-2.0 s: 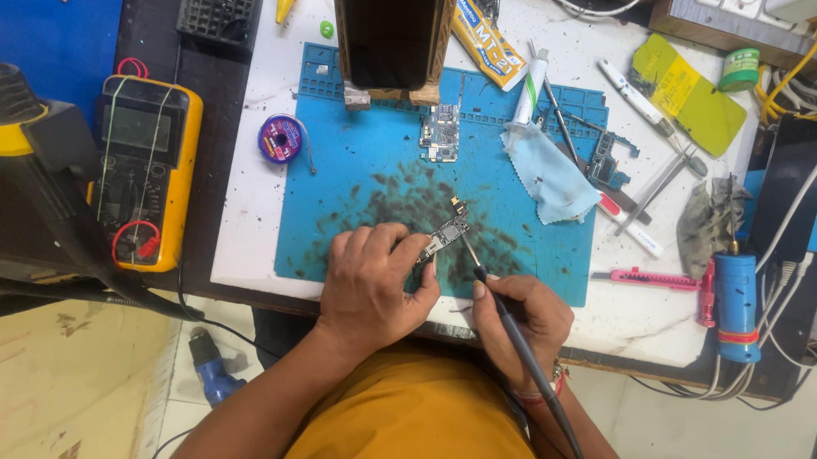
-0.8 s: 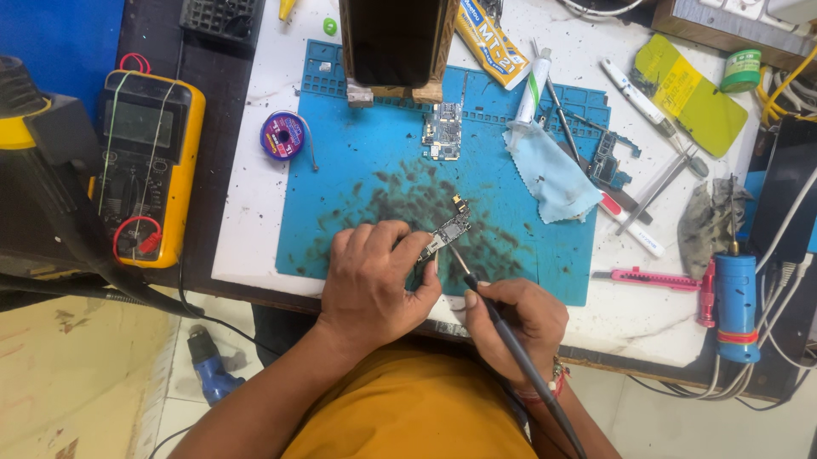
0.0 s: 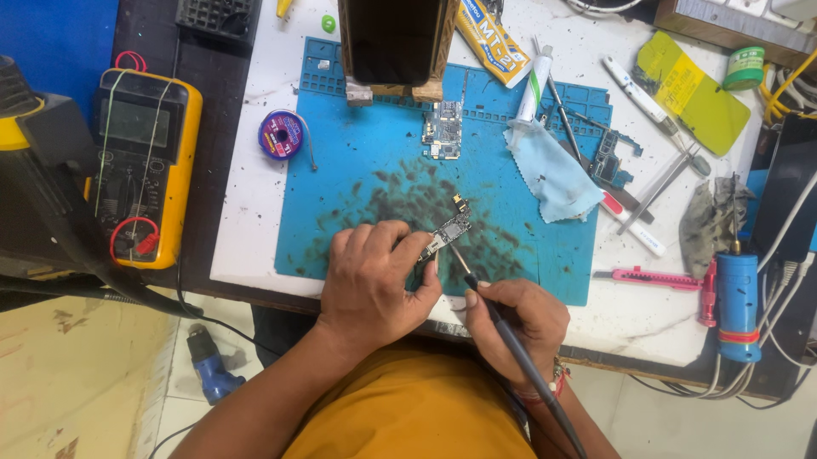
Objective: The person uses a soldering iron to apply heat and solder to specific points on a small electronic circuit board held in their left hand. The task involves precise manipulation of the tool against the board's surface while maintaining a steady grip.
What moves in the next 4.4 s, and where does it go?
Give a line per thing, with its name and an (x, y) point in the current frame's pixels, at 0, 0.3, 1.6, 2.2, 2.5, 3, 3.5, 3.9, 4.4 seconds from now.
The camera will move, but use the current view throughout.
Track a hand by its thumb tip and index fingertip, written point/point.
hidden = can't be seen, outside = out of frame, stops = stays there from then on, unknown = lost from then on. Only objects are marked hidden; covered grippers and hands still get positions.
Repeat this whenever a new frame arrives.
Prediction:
right hand: (472, 293)/(487, 289) (475, 291)/(488, 288) (483, 284)/(495, 282) stops

